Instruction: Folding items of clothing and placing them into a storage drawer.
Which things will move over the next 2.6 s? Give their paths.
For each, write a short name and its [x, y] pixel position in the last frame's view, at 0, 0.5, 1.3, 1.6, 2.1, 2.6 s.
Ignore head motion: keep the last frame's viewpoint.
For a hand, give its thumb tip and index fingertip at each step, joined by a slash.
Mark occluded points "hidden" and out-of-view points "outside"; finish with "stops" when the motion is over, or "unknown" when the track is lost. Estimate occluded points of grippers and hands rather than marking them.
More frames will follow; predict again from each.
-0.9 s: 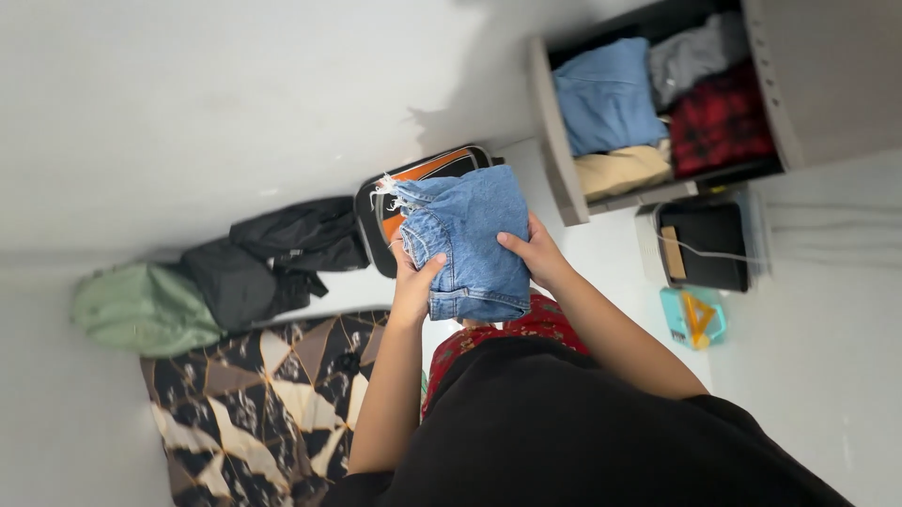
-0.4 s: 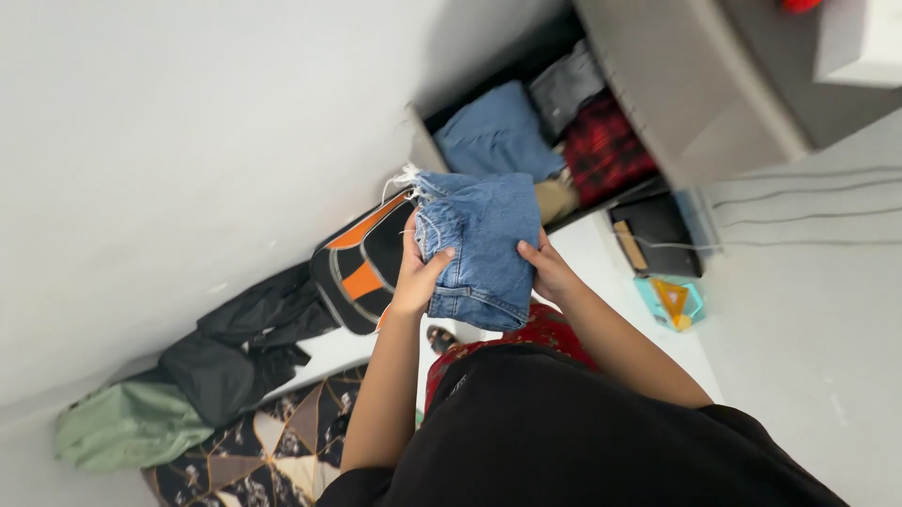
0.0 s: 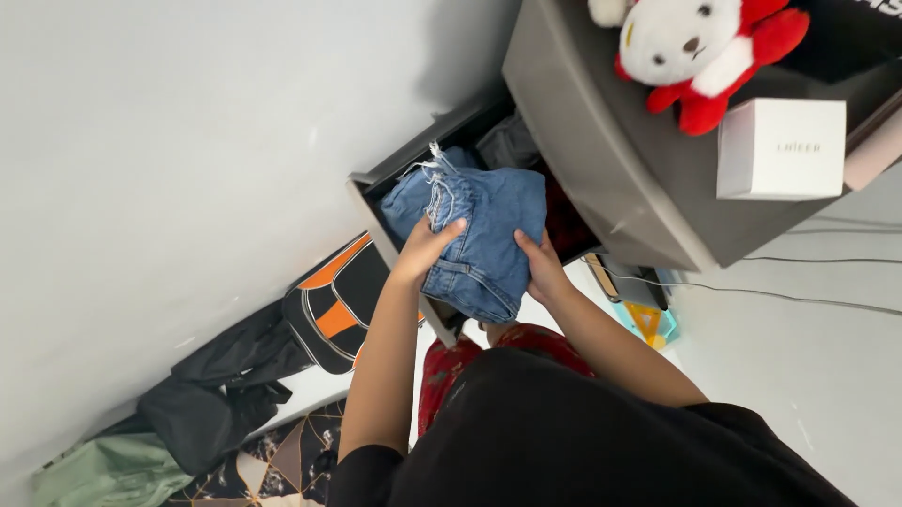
folded blue denim shorts: [483, 237] [438, 169] [432, 151] [434, 146] [446, 145] [450, 140]
left hand: [463, 220]/[453, 203] [425, 123]/[425, 122] [426, 109]/[427, 98] [433, 101]/[436, 95] [447, 86]/[445, 77] [463, 150]/[466, 100]
right hand: [516, 230]/[519, 212] [477, 166]/[484, 153] [463, 151]/[478, 149] [468, 139]/[483, 142] [483, 140]/[486, 144] [490, 141]/[493, 140]

